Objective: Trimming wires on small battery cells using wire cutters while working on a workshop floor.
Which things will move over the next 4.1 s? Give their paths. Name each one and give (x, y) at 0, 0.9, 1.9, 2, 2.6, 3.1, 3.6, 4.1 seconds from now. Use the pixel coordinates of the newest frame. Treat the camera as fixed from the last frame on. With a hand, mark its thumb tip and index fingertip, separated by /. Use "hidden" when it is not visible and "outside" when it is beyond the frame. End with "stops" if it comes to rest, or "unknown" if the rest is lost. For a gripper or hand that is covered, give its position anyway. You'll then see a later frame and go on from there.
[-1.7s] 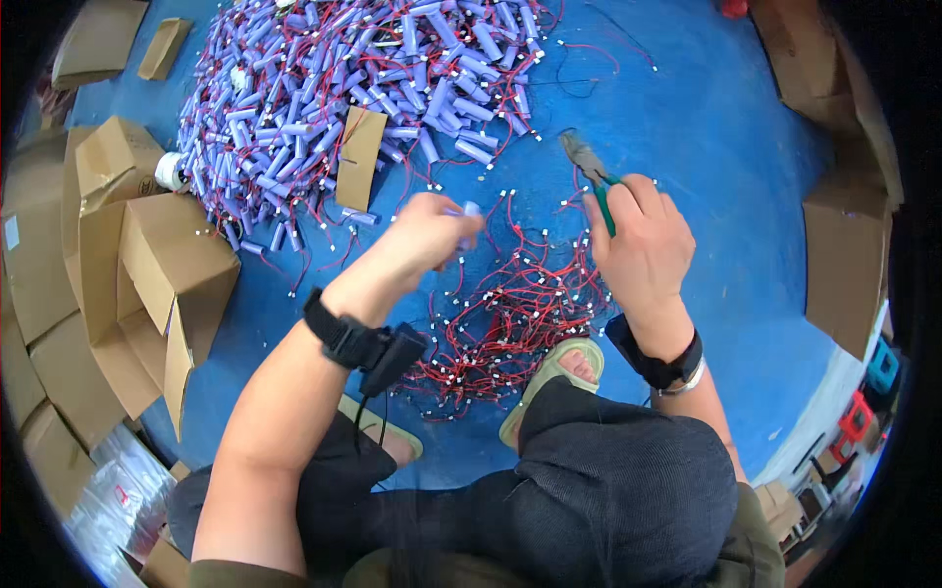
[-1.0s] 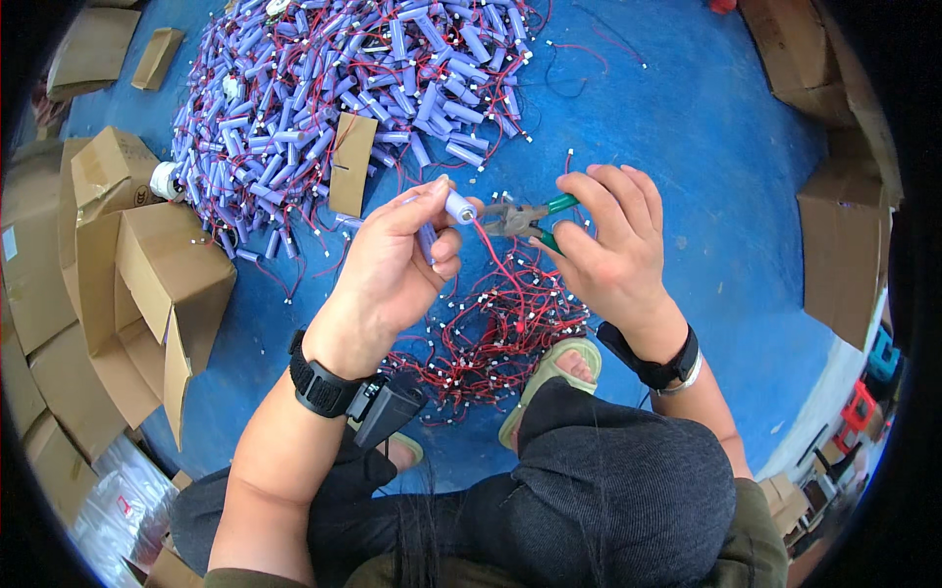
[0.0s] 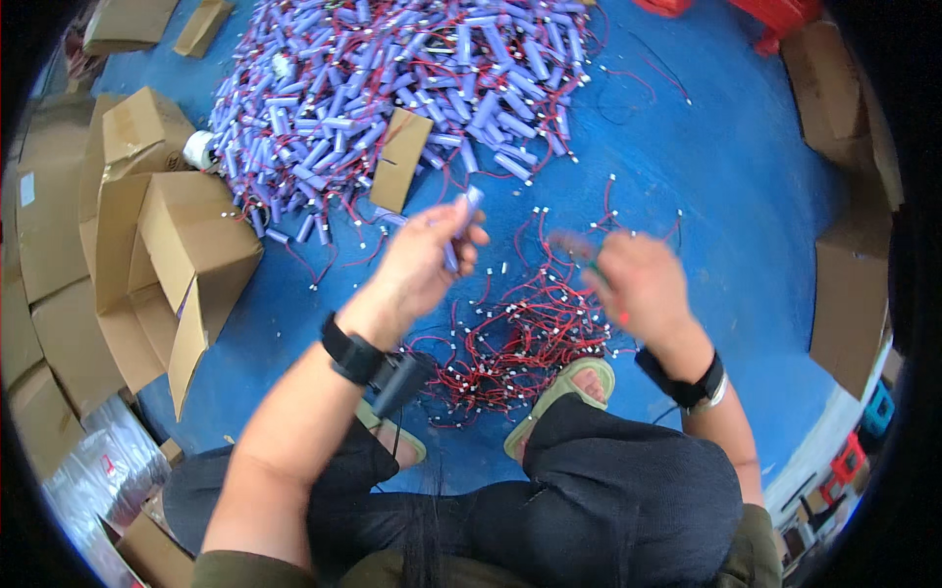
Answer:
green-handled wire cutters: (583, 254) (573, 300) (558, 252) (546, 245) (571, 248) (581, 252) (587, 244) (589, 257)
slotted cardboard strip: (399, 159) (409, 145) (513, 311) stops
purple battery cell: hidden hidden (460, 220) (468, 217) (516, 247) (528, 228) (536, 236) (530, 241)
left hand: (460, 201)/(478, 217) (426, 190)/(401, 159) (461, 240)/(454, 222) (475, 241)/(469, 224) (523, 259)/(515, 225) (525, 240)/(542, 219) (537, 252)/(549, 235) (525, 265)/(536, 227)
right hand: (595, 286)/(605, 284) (584, 328)/(587, 303) (554, 297)/(571, 274) (548, 291)/(567, 268) (567, 287)/(590, 271) (576, 289)/(601, 274) (577, 286)/(603, 270) (582, 295)/(617, 285)

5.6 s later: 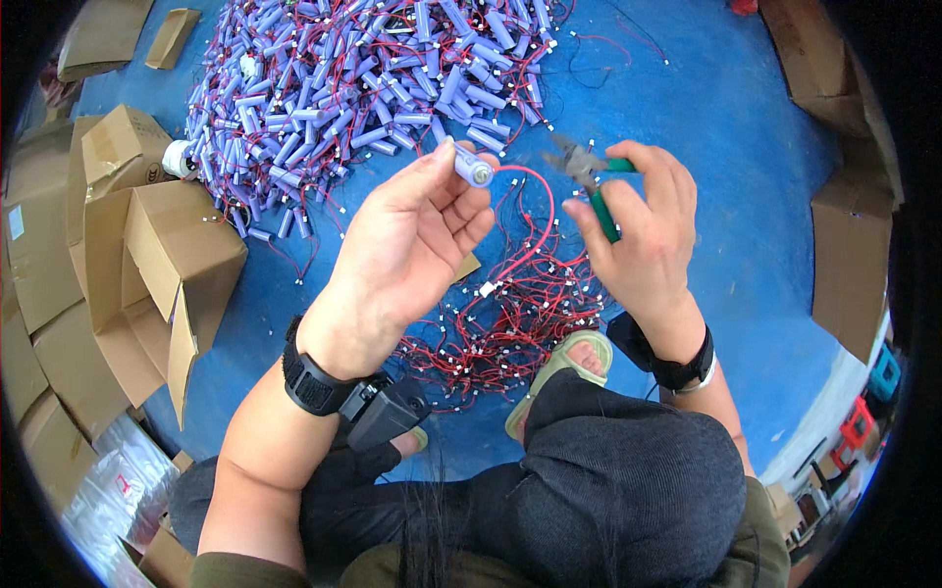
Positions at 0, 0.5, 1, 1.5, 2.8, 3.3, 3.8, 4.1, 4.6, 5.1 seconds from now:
green-handled wire cutters: (590, 171) (566, 213) (576, 252) (585, 287) (494, 215) (529, 215) (570, 266) (555, 198) (526, 210) (529, 218)
purple battery cell: (469, 165) (492, 195) (486, 208) (133, 204) hidden hidden hidden hidden hidden hidden
purple battery cell: hidden hidden hidden hidden (418, 206) (463, 219) (462, 260) (410, 173) (437, 183) (447, 186)
left hand: (430, 147)/(467, 149) (455, 158)/(488, 181) (465, 165)/(473, 185) (125, 209)/(134, 209) (427, 219)/(431, 197) (472, 245)/(475, 213) (467, 287)/(474, 250) (411, 173)/(424, 161) (418, 163)/(436, 183) (440, 161)/(450, 187)
right hand: (575, 218)/(607, 212) (575, 236)/(602, 228) (595, 287)/(592, 295) (591, 317)/(597, 294) (512, 265)/(515, 225) (539, 263)/(548, 231) (601, 306)/(575, 295) (558, 256)/(578, 239) (573, 238)/(577, 235) (573, 234)/(576, 230)

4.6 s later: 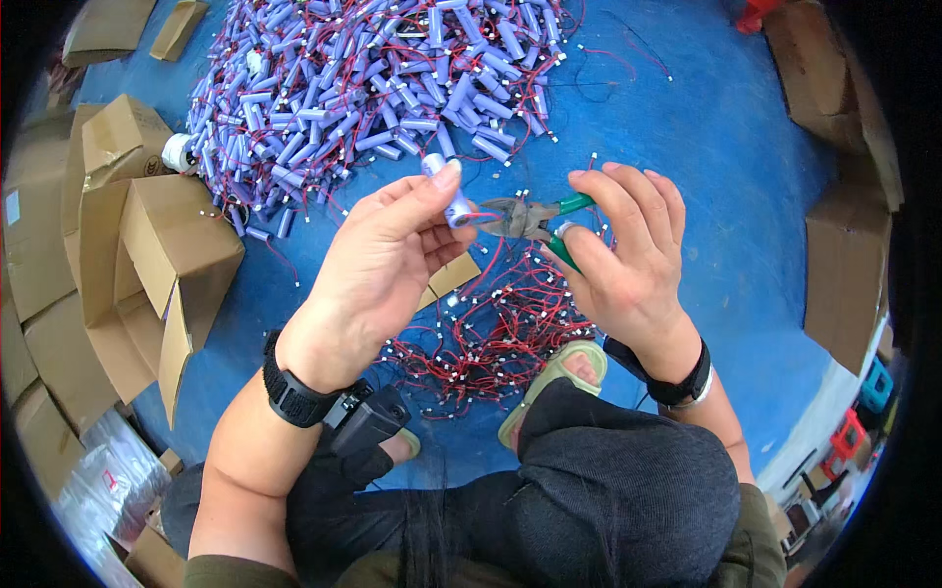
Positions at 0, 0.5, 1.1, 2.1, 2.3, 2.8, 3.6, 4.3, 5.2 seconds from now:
green-handled wire cutters: (533, 220) (536, 229) (552, 227) (565, 203) (576, 209) (574, 294) (565, 223) (545, 250) (571, 219)
purple battery cell: (447, 190) (459, 194) (475, 212) (484, 209) (484, 284) (370, 183) (479, 318) (449, 246) (423, 219)
purple battery cell: hidden hidden hidden hidden hidden hidden (510, 298) (480, 228) (449, 226)
purple battery cell: hidden hidden hidden hidden hidden hidden (385, 161) hidden (573, 279)
left hand: (430, 169)/(446, 190) (454, 168)/(462, 195) (457, 184)/(476, 211) (486, 228)/(483, 196) (486, 275)/(488, 298) (381, 186)/(376, 170) (494, 299)/(514, 271) (477, 244)/(497, 192) (460, 215)/(465, 218)
right hand: (578, 250)/(583, 247) (578, 246)/(582, 241) (586, 227)/(592, 233) (589, 236)/(601, 235) (586, 251)/(590, 252) (603, 317)/(599, 314) (565, 274)/(575, 254) (553, 305)/(559, 282) (567, 267)/(593, 254)

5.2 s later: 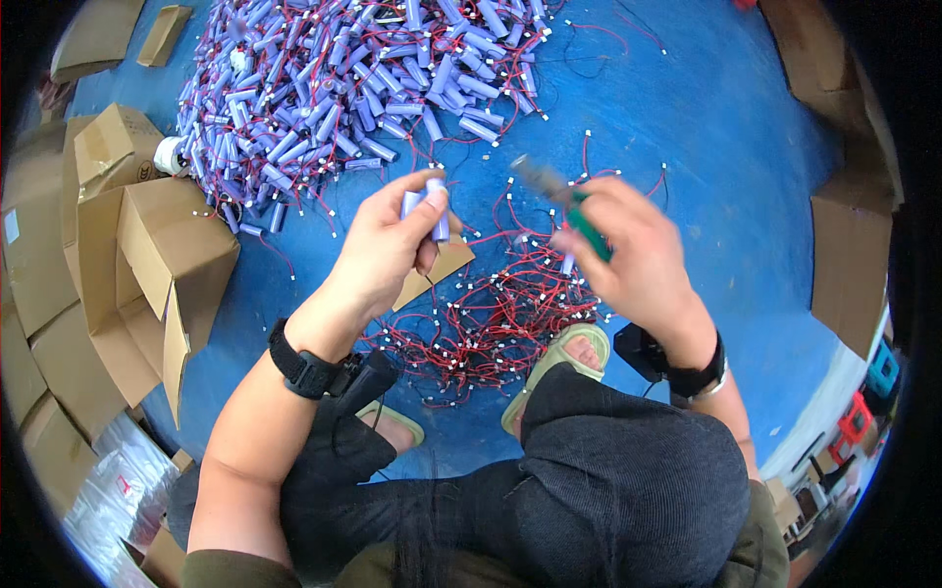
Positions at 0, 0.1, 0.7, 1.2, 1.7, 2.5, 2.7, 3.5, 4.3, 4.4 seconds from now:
green-handled wire cutters: (564, 198) (540, 221) (527, 215) (539, 216) (651, 154) (625, 218) (594, 237) (573, 233) (570, 224) (570, 224)
purple battery cell: (411, 204) (393, 191) (424, 235) (441, 221) (476, 251) (531, 243) (511, 241) hidden (450, 234) (456, 232)
purple battery cell: (437, 210) (426, 191) (459, 191) (476, 206) (495, 247) (542, 239) (525, 233) (511, 238) (464, 223) (469, 221)
purple battery cell: (568, 262) (509, 276) hidden hidden (574, 259) (559, 232) (545, 225) (530, 229) (482, 191) (489, 189)
left hand: (447, 199)/(455, 202) (425, 171)/(440, 172) (427, 170)/(462, 174) (465, 192)/(476, 172) (508, 237)/(509, 253) (559, 250)/(548, 235) (542, 241)/(537, 217) (539, 241)/(524, 220) (456, 167)/(482, 167) (461, 167)/(488, 164)
right hand: (561, 249)/(588, 235) (558, 261)/(582, 244) (530, 269)/(556, 247) (532, 270)/(571, 255) (629, 188)/(655, 193) (625, 256)/(637, 241) (600, 276)/(614, 258) (587, 263)/(600, 260) (571, 278)/(598, 259) (569, 278)/(596, 259)

